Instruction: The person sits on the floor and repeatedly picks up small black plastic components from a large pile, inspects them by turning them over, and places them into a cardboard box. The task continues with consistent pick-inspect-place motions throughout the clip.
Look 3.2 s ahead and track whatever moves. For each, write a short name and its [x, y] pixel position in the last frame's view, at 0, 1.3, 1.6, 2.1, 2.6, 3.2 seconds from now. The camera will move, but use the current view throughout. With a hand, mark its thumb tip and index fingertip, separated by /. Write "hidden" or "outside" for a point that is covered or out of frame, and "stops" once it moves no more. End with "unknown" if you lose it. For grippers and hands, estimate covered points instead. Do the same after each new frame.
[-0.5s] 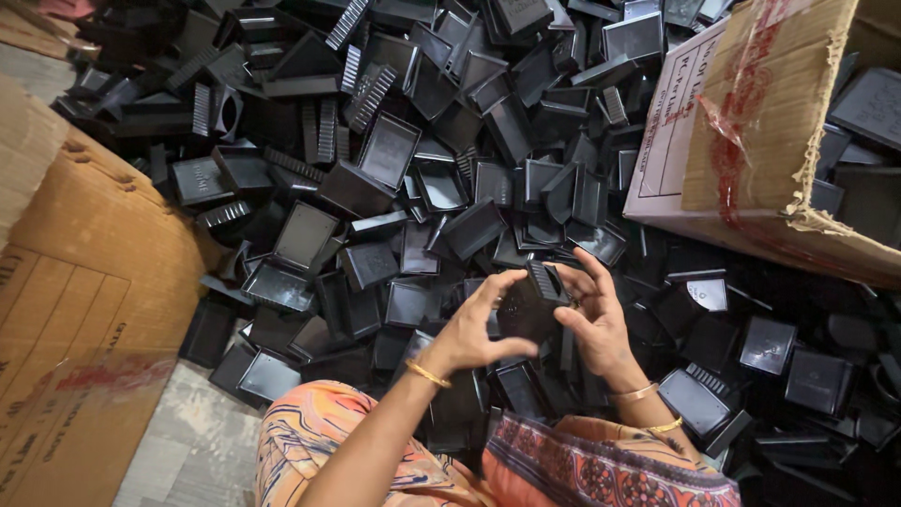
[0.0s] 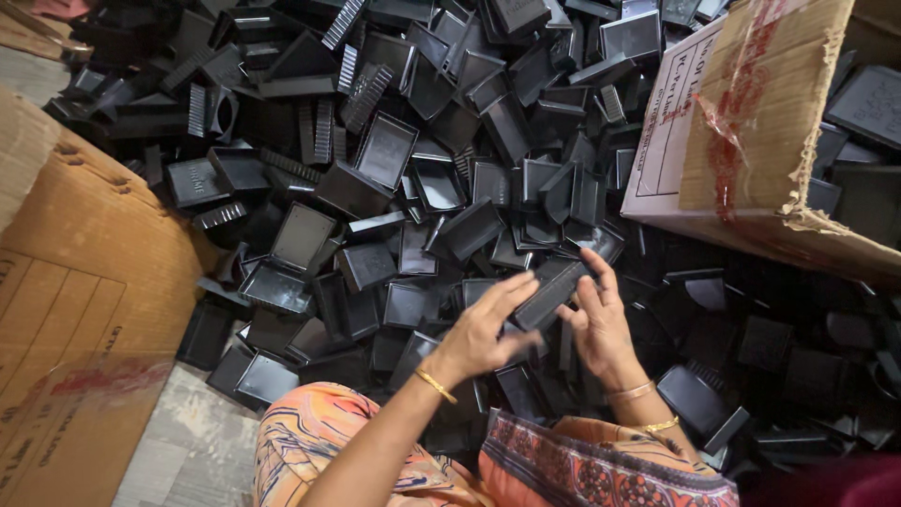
black plastic cover: [367, 265] [376, 259] [422, 256] [517, 248] [546, 284] [545, 283]
black plastic tray piece: hidden [597, 264] [620, 277] [539, 292] [575, 275] [576, 273]
left hand: [532, 347]/[527, 281] [383, 271]/[362, 256] [492, 286]/[480, 265] [504, 279]/[483, 259] [526, 328]/[539, 286] [526, 326]/[537, 288]
right hand: [575, 284]/[583, 251] [586, 278]/[606, 271] [601, 271]/[648, 241] [551, 316]/[564, 257] [568, 317]/[591, 241] [567, 314]/[587, 245]

